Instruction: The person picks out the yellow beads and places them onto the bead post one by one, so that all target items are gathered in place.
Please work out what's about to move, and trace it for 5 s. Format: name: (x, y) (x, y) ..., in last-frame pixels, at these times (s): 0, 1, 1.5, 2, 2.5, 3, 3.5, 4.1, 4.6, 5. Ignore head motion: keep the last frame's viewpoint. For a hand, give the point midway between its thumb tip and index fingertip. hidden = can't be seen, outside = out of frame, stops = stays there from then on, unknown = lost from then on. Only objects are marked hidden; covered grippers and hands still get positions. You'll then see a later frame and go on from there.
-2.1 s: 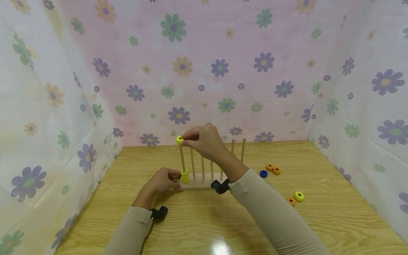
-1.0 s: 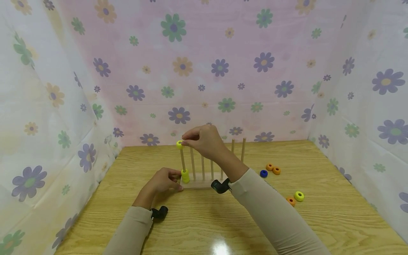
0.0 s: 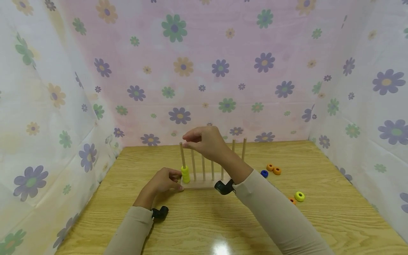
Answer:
right hand: (186, 143) (204, 149) (220, 147) (235, 154) (247, 159) (253, 167) (260, 173) (265, 183) (268, 188) (269, 188)

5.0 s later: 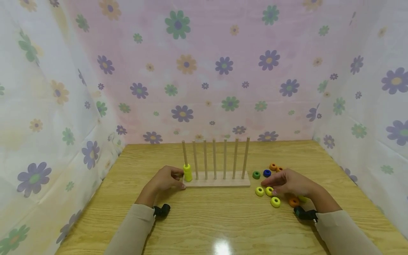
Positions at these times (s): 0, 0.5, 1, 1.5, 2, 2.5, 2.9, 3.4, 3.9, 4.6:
yellow bead: (270, 191) (269, 190) (269, 190) (268, 187) (266, 181) (266, 180) (264, 178) (264, 175) (261, 169) (255, 160)
right hand: (272, 188) (272, 189) (272, 190) (271, 187) (270, 182) (269, 182) (267, 180) (267, 178) (265, 172) (260, 162)

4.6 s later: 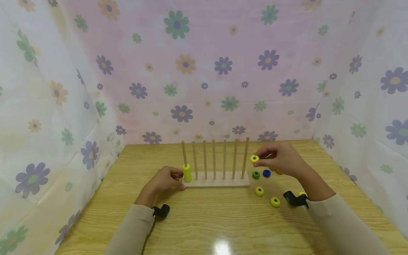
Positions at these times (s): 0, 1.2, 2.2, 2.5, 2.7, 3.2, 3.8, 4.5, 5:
yellow bead: (254, 159) (241, 150) (230, 143) (227, 143) (224, 142) (219, 142) (211, 141) (201, 140) (195, 139)
right hand: (259, 162) (246, 151) (236, 146) (232, 145) (229, 144) (224, 144) (216, 144) (205, 143) (200, 143)

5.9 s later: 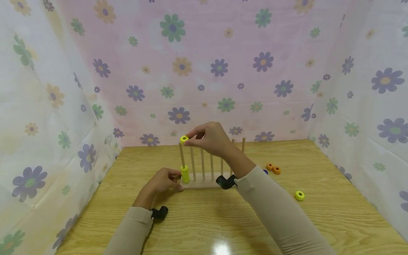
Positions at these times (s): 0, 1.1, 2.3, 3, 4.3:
yellow bead: (184, 140) (179, 138) (179, 140) (183, 164) (183, 164)
right hand: (188, 142) (183, 140) (183, 142) (184, 142) (200, 142)

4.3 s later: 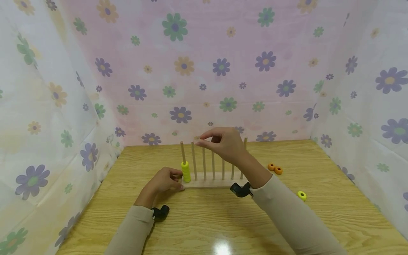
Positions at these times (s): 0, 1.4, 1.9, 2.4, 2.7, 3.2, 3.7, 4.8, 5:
right hand: (202, 142) (240, 163) (253, 175) (262, 187) (262, 189) stops

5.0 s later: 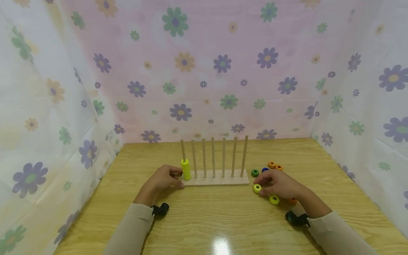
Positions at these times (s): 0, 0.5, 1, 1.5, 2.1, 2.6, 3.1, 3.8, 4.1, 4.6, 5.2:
yellow bead: (257, 188) (255, 185) (253, 178) (252, 171) (247, 163) (241, 158) (235, 155) (223, 148) (219, 144) (205, 140) (198, 139)
right hand: (261, 189) (259, 185) (257, 180) (255, 173) (252, 165) (245, 160) (238, 158) (227, 150) (222, 146) (208, 142) (201, 141)

